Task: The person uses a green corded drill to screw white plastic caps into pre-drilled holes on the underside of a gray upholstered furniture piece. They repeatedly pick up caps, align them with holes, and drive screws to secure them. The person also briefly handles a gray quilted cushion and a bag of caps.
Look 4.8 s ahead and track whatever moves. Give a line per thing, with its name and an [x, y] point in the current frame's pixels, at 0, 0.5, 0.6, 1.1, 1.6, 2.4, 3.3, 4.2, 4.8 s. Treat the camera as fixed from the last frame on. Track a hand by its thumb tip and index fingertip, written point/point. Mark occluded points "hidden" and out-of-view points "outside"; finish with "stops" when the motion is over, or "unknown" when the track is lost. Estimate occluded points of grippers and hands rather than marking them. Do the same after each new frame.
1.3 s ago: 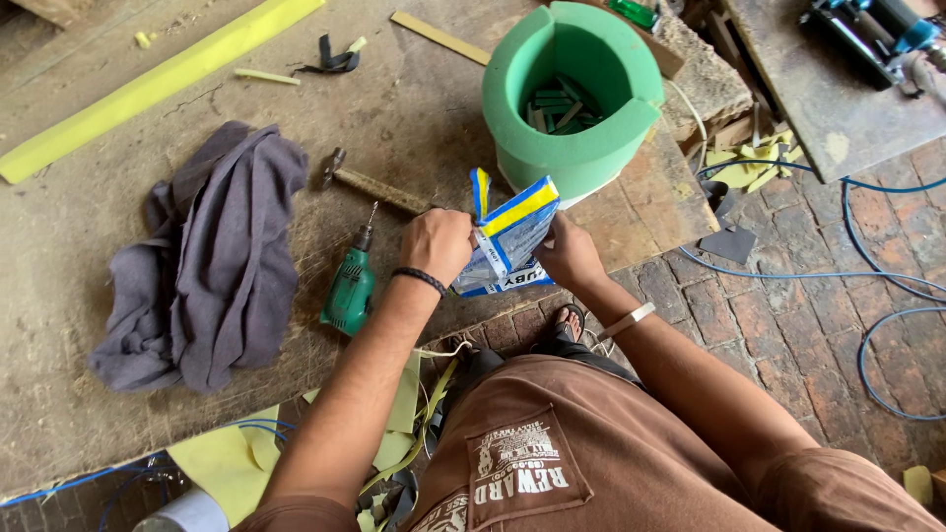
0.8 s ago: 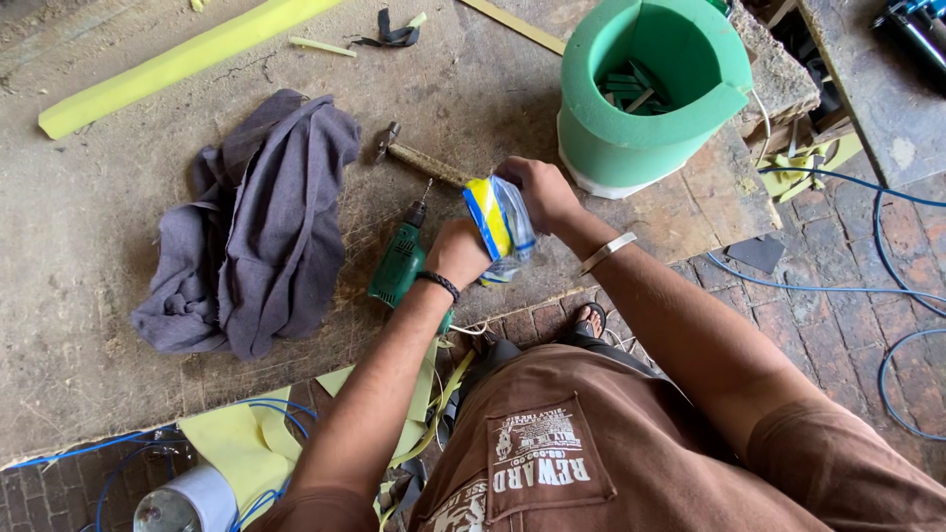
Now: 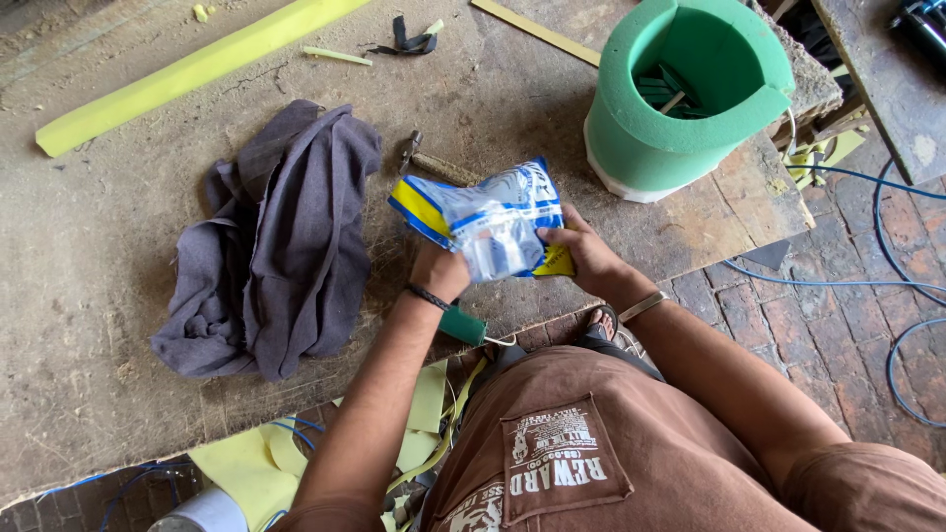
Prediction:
blue and yellow plastic bag: [488, 225] [504, 250] [506, 251] [508, 259] [498, 237] [486, 217] [521, 146] stops
white plastic caps: hidden hidden hidden hidden hidden [414, 248] [539, 319] [661, 189] [652, 202]
small dark screws: hidden hidden hidden hidden hidden hidden hidden [830, 101] [856, 104]
left hand: [485, 226]/[482, 209] [506, 248]/[508, 230] [506, 249]/[507, 229] [504, 254]/[502, 237] [509, 244]/[503, 231] [413, 244]/[412, 226] [547, 282]/[559, 289] [666, 164]/[672, 173] [659, 180]/[664, 191]
right hand: [541, 232]/[540, 211] [539, 237]/[538, 218] [539, 235]/[537, 219] [532, 247]/[533, 220] [547, 233]/[547, 214] [550, 204]/[547, 187] [754, 310]/[755, 304] [816, 112]/[833, 102] [862, 105]/[856, 105]

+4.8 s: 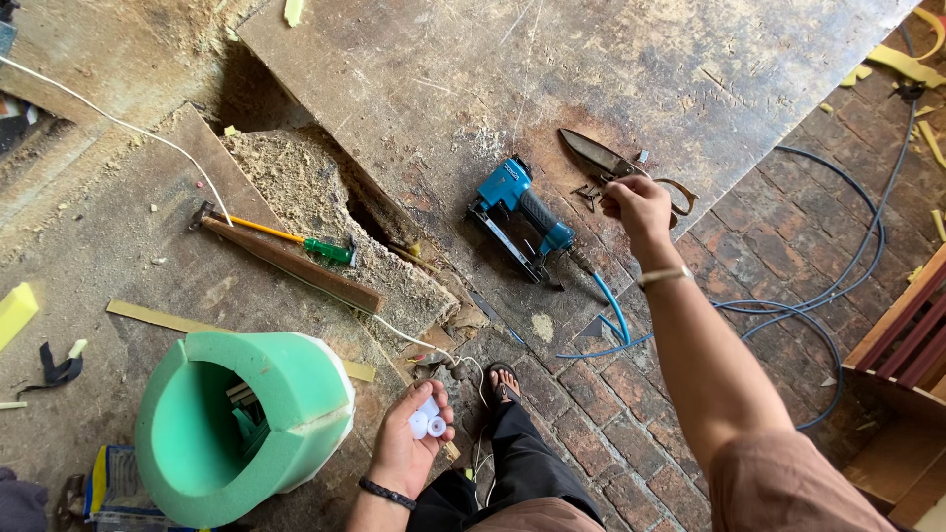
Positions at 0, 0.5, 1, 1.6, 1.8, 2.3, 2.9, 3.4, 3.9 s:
white plastic caps: [426, 420] [533, 345] [526, 350] [474, 402] [420, 514] outside outside outside outside
small dark screws: [603, 186] [534, 326] [523, 324] [408, 511] outside outside outside outside outside
left hand: [425, 388]/[438, 391] [519, 295]/[552, 317] [514, 290]/[535, 312] [421, 352]/[456, 343] [336, 468]/[385, 457] outside outside outside outside
right hand: [609, 187]/[604, 186] [548, 329]/[538, 314] [623, 181]/[633, 179] [462, 384]/[459, 375] [375, 518]/[370, 501] outside outside outside outside

